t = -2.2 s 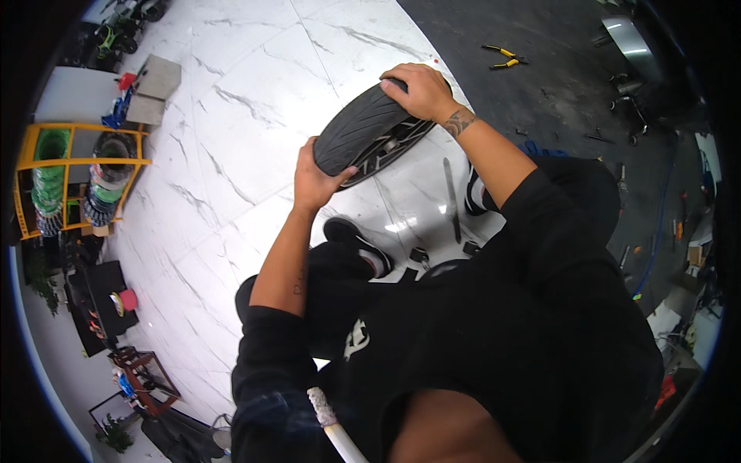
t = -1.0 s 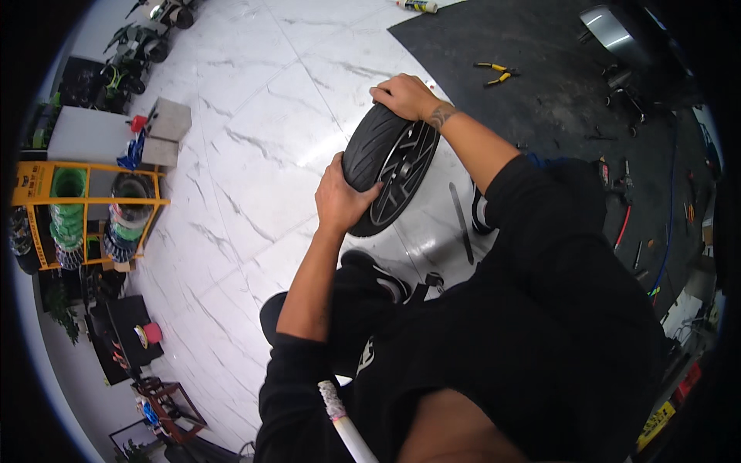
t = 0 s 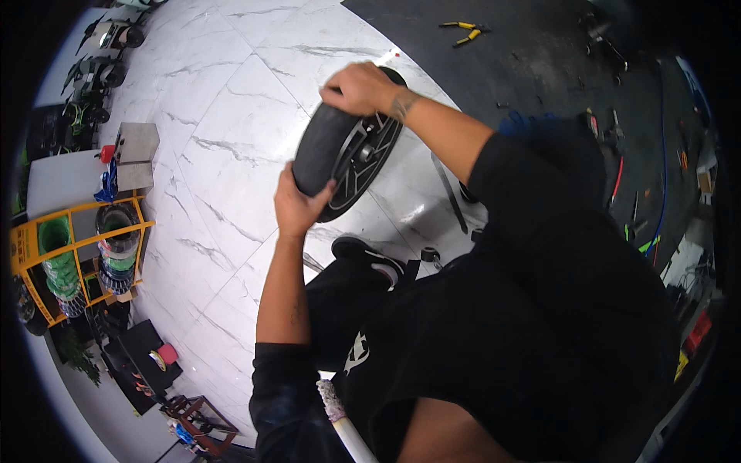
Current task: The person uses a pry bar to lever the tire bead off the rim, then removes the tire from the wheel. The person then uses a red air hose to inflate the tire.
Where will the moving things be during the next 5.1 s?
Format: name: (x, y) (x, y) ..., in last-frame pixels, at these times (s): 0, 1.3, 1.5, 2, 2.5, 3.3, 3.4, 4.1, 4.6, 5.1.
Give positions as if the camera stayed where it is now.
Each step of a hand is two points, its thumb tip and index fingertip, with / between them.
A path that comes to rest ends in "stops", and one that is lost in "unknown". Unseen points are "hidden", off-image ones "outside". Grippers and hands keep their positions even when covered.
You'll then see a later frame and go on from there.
black scooter wheel with tire: (350, 147) (325, 145) (328, 142) (354, 152) (357, 154) (344, 163) (342, 164) (343, 170) stops
red air hose with blue line: (616, 183) (616, 183) (621, 184) (634, 179) (676, 103) (413, 144) (411, 144) (431, 157) (461, 174) (463, 179)
left hand: (330, 183)/(290, 161) (294, 144)/(272, 141) (304, 152)/(277, 148) (307, 119)/(313, 131) (299, 111)/(331, 122) (295, 142)/(313, 135) (291, 147)/(310, 138) (291, 156)/(308, 145) stops
right hand: (321, 94)/(331, 93) (606, 228)/(608, 231) (596, 206)/(603, 209) (621, 202)/(624, 209) unknown

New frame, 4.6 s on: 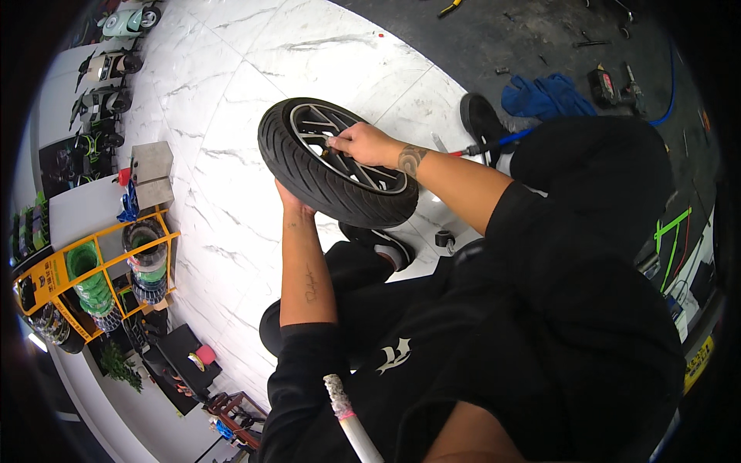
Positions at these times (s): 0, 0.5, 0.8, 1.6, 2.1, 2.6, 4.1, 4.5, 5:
red air hose with blue line: (456, 154) (458, 160) (451, 159) (430, 154) (426, 152) (428, 149) (463, 136) (464, 132) (465, 128)
left hand: (281, 155)/(298, 142) (284, 158)/(299, 146) (285, 158)/(299, 147) (285, 156)/(298, 146) (283, 158)/(296, 147) (286, 161)/(301, 149) (277, 164)/(293, 155) (291, 153)/(270, 169) (295, 152)/(272, 161)
right hand: (325, 143)/(335, 153) (332, 145)/(340, 147) (332, 145)/(340, 157) (327, 148)/(337, 150) (326, 150)/(337, 153) (327, 150)/(338, 152) (323, 139)/(336, 140) (400, 46)/(410, 52) (358, 106)/(368, 109)

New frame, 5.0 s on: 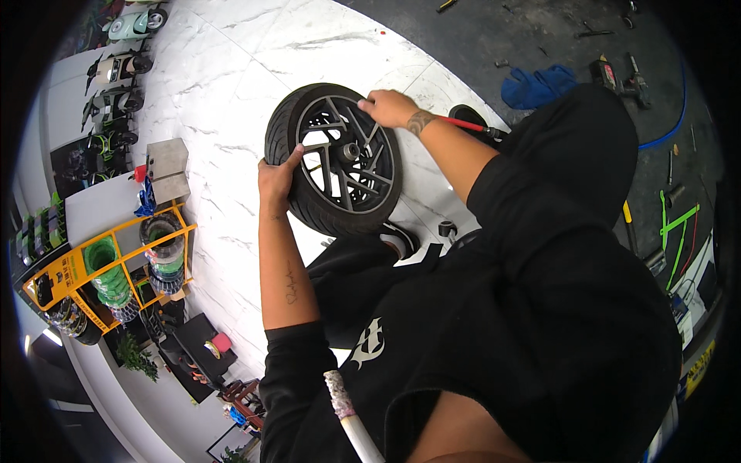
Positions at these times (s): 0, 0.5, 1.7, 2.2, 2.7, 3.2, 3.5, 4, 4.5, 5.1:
black scooter wheel with tire: (335, 160) (340, 154) (351, 151) (350, 146) (364, 141) (352, 131) (349, 148) (358, 151) (366, 153) (368, 149)
red air hose with blue line: (461, 123) (467, 82) (442, 68) (442, 68) (442, 68) (442, 68) (442, 57) (366, 108) (463, 147) (465, 146)
left hand: (301, 150)/(281, 158) (314, 156)/(284, 148) (288, 133)/(303, 151) (285, 131)/(300, 154) (300, 114)/(303, 132) (309, 117)/(309, 121) (283, 159)/(306, 150) (308, 159)/(324, 143) (318, 158)/(333, 145) (321, 151)/(337, 141)
right hand: (360, 104)/(371, 106) (391, 46)/(410, 46) (326, 106)/(345, 99) (325, 99)/(347, 96) (334, 89)/(350, 84) (478, 39)/(481, 38) (444, 65)/(448, 55) (360, 114)/(355, 104) (356, 136)/(357, 135) (354, 133)/(355, 130)

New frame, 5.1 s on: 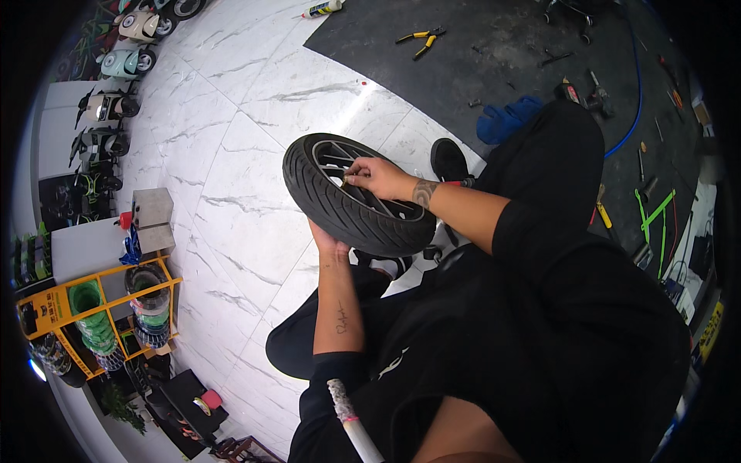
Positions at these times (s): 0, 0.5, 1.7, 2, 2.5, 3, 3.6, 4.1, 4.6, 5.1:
black scooter wheel with tire: (358, 196) (356, 194) (354, 195) (355, 194) (354, 194) (354, 193) (355, 191) (350, 177) (362, 167) (338, 162)
red air hose with blue line: (452, 183) (441, 184) (430, 186) (429, 186) (430, 187) (432, 187) (366, 168) (459, 83) stops
left hand: (313, 200)/(329, 189) (310, 199)/(327, 185) (311, 198)/(326, 185) (312, 197)/(326, 185) (311, 197)/(327, 184) (310, 197)/(327, 183) (305, 194)/(325, 184) (330, 164)/(303, 169) (294, 143)/(302, 165) (274, 149)/(298, 173)
right hand: (345, 180)/(345, 178) (345, 182)/(348, 180) (343, 182)/(347, 178) (345, 181)/(349, 177) (347, 180)/(351, 177) (348, 178)/(351, 177) (350, 162)/(353, 160) (369, 64)/(376, 57) (321, 108)/(346, 115) (319, 115)/(348, 121)

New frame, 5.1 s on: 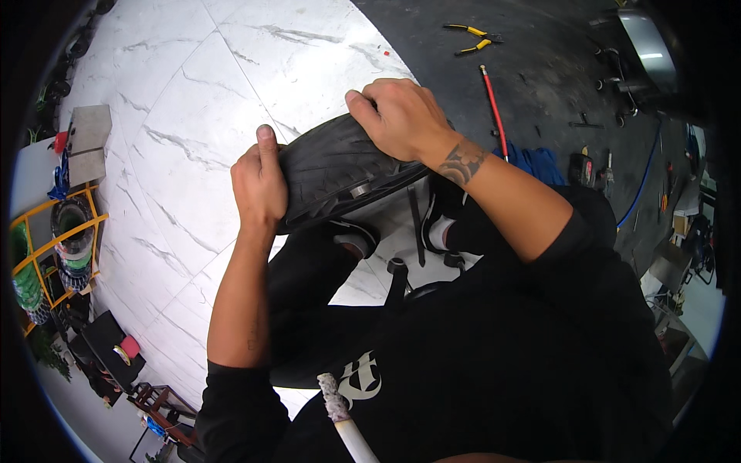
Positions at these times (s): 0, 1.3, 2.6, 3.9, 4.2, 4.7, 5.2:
black scooter wheel with tire: (347, 171) (347, 187) (357, 171) (343, 169) (352, 161) (364, 171) (362, 175)
left hand: (263, 126)/(281, 156) (314, 173)/(311, 185) (323, 133)/(308, 147) (304, 145)/(298, 155) (293, 117)/(291, 140) (328, 152)/(310, 118) (289, 207)/(285, 125)
right hand: (348, 100)/(378, 117) (376, 173)/(397, 166) (379, 118)/(386, 126) (373, 141)/(388, 144) (355, 120)/(373, 130) (373, 132)/(388, 110) (361, 192)/(360, 120)

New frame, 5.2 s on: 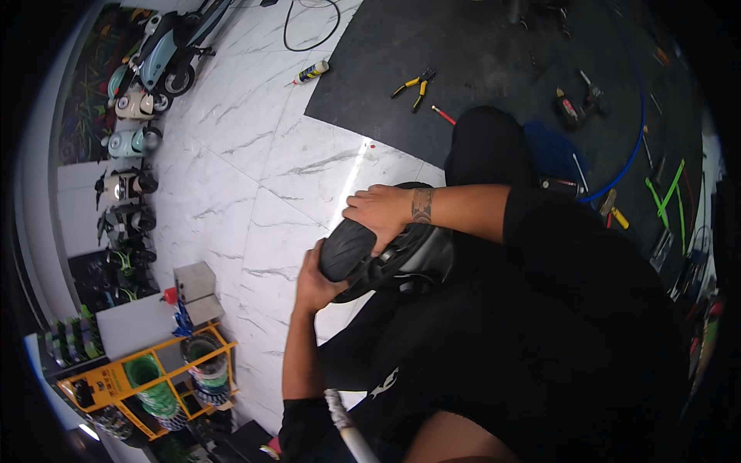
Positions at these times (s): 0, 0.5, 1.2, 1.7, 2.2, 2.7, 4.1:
black scooter wheel with tire: (376, 245) (353, 225) (345, 218) (351, 213) (349, 232) (342, 207) (339, 207)
left hand: (346, 283)/(321, 240) (344, 250)/(306, 224) (336, 250)/(296, 222) (334, 247)/(295, 224) (328, 231)/(308, 240) (326, 213)/(291, 207) (311, 224)/(292, 227)
right hand: (376, 256)/(354, 217) (318, 210)/(334, 189) (308, 203)/(328, 192) (318, 202)/(332, 190) (350, 206)/(360, 204) (347, 154)/(354, 156) (366, 200)/(371, 193)

